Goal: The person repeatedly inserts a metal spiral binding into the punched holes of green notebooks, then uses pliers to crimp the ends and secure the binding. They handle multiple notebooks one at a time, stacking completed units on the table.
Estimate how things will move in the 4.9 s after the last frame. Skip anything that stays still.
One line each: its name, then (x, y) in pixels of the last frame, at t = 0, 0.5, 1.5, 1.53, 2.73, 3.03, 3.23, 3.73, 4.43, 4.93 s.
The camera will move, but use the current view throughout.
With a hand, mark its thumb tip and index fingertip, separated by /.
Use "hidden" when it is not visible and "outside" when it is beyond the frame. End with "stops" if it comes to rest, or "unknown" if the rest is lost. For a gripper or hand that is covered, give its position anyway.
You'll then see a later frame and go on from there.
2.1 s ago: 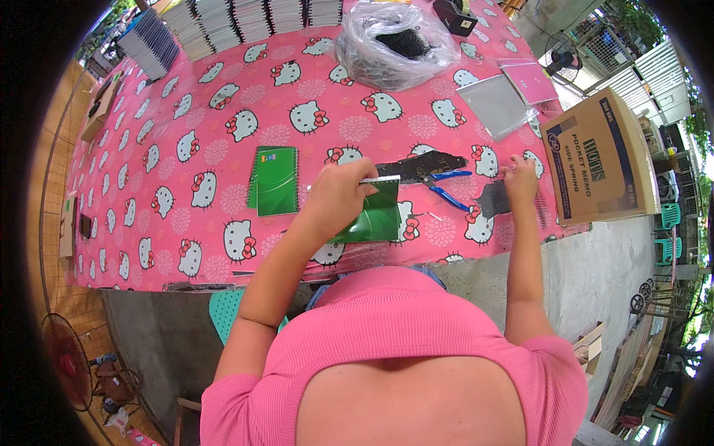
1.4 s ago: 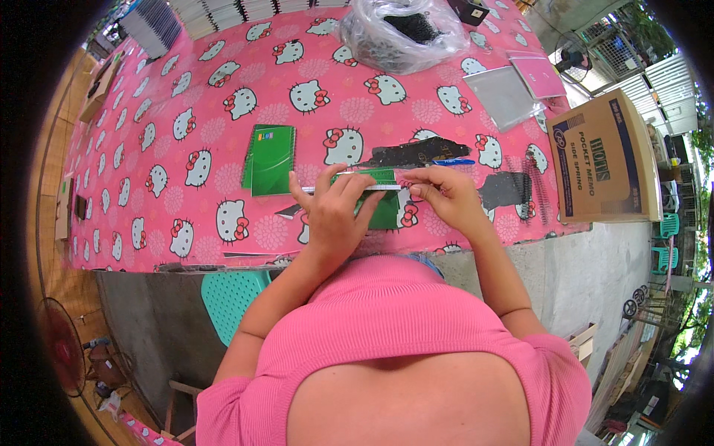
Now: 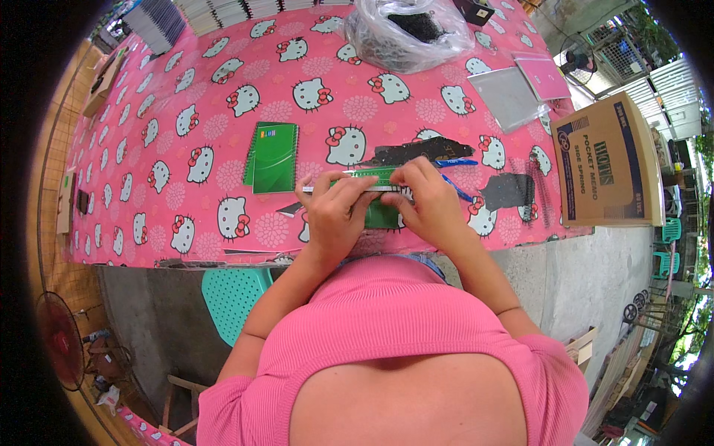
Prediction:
green pocket notebook: (355, 192) (360, 192) (372, 187) (372, 188) (378, 172) (369, 149) (357, 146) (367, 151) (361, 185) (361, 185)
blue-handled pliers: (451, 173) (451, 173) (451, 173) (451, 173) (451, 173) (447, 172) (449, 176) (392, 200) (424, 172) (424, 172)
black metal spiral coil: (399, 191) (398, 191) (384, 184) (383, 186) (384, 167) (372, 142) (365, 136) (382, 141) (382, 195) (382, 196)
left hand: (369, 195)/(372, 183) (386, 199)/(380, 179) (387, 196)/(375, 142) (388, 199)/(374, 143) (351, 179)/(347, 163) (358, 160)/(348, 151) (352, 158)/(343, 154) (357, 172)/(353, 167) (366, 228)/(363, 221) (363, 227)/(364, 216)
right hand: (390, 192)/(398, 185) (420, 198)/(427, 186) (394, 212)/(398, 192) (393, 209)/(399, 188) (424, 158)/(429, 124) (442, 183)/(460, 156) (440, 186)/(451, 165) (399, 204)/(392, 196) (418, 181)/(426, 160) (418, 183)/(426, 161)

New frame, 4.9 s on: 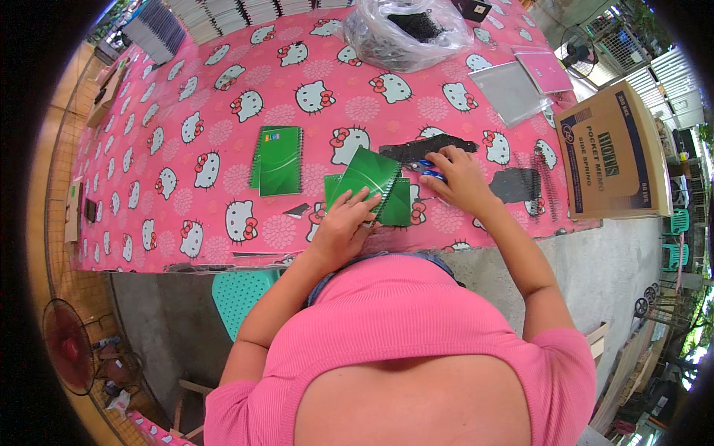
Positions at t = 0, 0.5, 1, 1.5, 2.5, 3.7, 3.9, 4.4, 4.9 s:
green pocket notebook: (366, 184) (366, 183) (366, 183) (366, 182) (273, 169) stops
green pocket notebook: (394, 207) (394, 207) (394, 207) (394, 207) (394, 207) (361, 182) (362, 188) (364, 179) (365, 181)
blue-handled pliers: (428, 169) (427, 171) (433, 171) (430, 169) (463, 187) stops
black metal spiral coil: (387, 194) (388, 192) (388, 193) (388, 193) (294, 168) stops
black metal spiral coil: hidden hidden hidden hidden hidden (485, 161) (428, 181) (415, 181) (397, 181)
left hand: (370, 226)/(370, 215) (369, 226)/(368, 217) (370, 224)/(375, 210) (369, 227)/(373, 214) (273, 180)/(262, 171) (378, 186)/(380, 173) (386, 192)/(385, 181) (390, 185)/(385, 172) (385, 188)/(380, 175)
right hand: (423, 181)/(430, 159) (420, 182)/(435, 162) (429, 182)/(440, 163) (424, 179)/(437, 163) (413, 107)/(421, 99) (488, 166)/(488, 155) (426, 190)/(421, 174) (407, 192)/(402, 175) (397, 188)/(407, 172)

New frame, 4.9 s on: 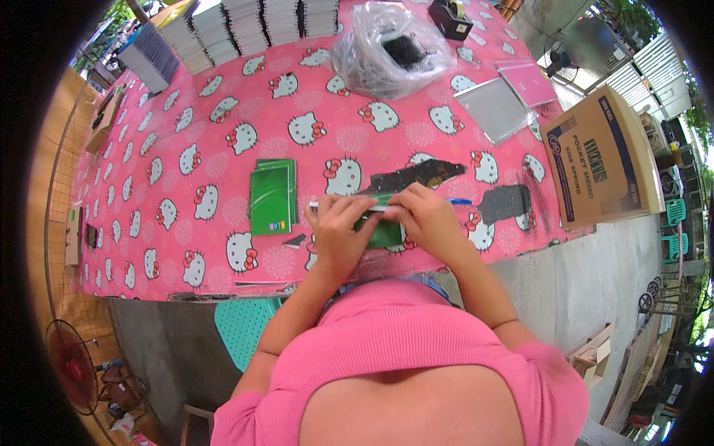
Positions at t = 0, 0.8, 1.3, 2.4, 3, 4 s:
green pocket notebook: (357, 211) (368, 220) (361, 219) (361, 215) (345, 223) (161, 218)
clear plastic bag of black coils: (393, 52) (404, 57) (369, 59) (387, 52) stops
black metal spiral coil: (388, 209) (403, 212) (395, 206) (396, 199) (374, 209) (173, 212)
left hand: (377, 216)/(371, 204) (392, 219)/(385, 207) (393, 212)/(385, 203) (391, 206)/(384, 194) (359, 218)/(355, 209) (165, 219)/(165, 214)
right hand: (388, 215)/(397, 200) (414, 38)/(410, 30) (372, 23)/(366, 3) (398, 202)/(400, 190) (377, 214)/(378, 205) (175, 216)/(172, 208)

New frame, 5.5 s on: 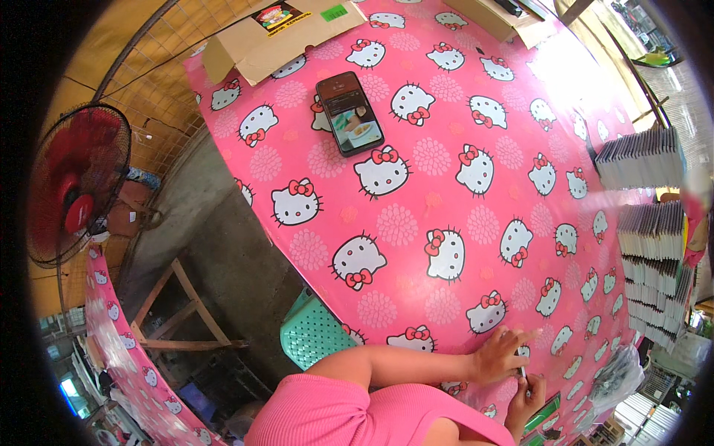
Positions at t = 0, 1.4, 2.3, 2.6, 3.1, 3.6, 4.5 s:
green pocket notebook: (521, 370) (532, 438) (535, 443) stops
black metal spiral coil: (524, 379) outside stops
left hand: (519, 370)/(520, 362) (527, 438)/(535, 437) (532, 445)/(540, 443) stops
right hand: (523, 378)/(525, 380) outside outside outside outside outside outside

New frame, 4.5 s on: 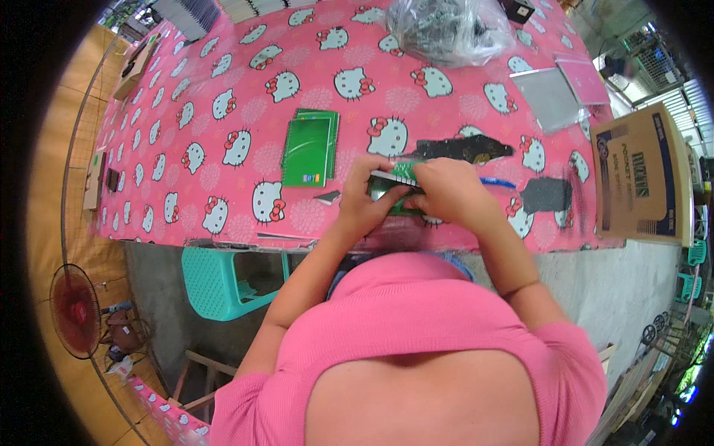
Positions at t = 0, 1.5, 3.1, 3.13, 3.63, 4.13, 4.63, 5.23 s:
green pocket notebook: (399, 184) (411, 153) (404, 188) (404, 189) (404, 189) (406, 187) (408, 187) (297, 167)
blue-handled pliers: (494, 184) (491, 194) (476, 179) (476, 178) (472, 181) (479, 178) (483, 185) (505, 198)
black metal spiral coil: (402, 180) (418, 148) (427, 200) (427, 200) (428, 200) (428, 199) (429, 200) (318, 169)
left hand: (400, 188)/(389, 168) (392, 165)/(383, 150) (399, 233)/(424, 209) (399, 234)/(424, 209) (400, 235)/(423, 209) (401, 233)/(423, 209) (402, 229)/(428, 210) (322, 136)/(323, 113)
right hand: (408, 206)/(418, 184) (480, 205)/(501, 185) (463, 191)/(470, 165) (463, 190)/(470, 164) (459, 192)/(477, 176) (467, 188)/(479, 169) (468, 191)/(481, 186) (463, 101)/(461, 87)

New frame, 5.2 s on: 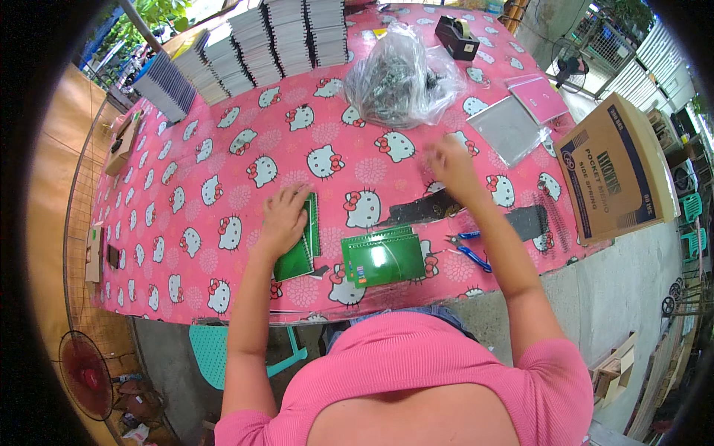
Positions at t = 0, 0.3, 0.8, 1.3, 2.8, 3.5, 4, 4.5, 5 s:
green pocket notebook: (384, 261) (384, 261) (387, 252) (381, 241) stops
black metal spiral coil: hidden hidden (548, 198) (459, 222) (417, 241) (414, 241) (399, 234) (384, 234) (381, 231)
left hand: (308, 212)/(307, 190) (342, 209)/(337, 186) (388, 239)/(385, 226) (384, 240)/(386, 231) (398, 247)/(392, 235) (402, 247)/(395, 233) (399, 247)/(395, 214) (384, 243)/(374, 213) (374, 241)/(367, 221)
right hand: (431, 159)/(428, 146) (463, 62)/(471, 53) (538, 203)/(544, 200) (471, 223)/(469, 213) (413, 241)/(420, 235) (416, 266)/(423, 243) (405, 260)/(412, 243) (392, 260)/(406, 247) (389, 256)/(400, 241)

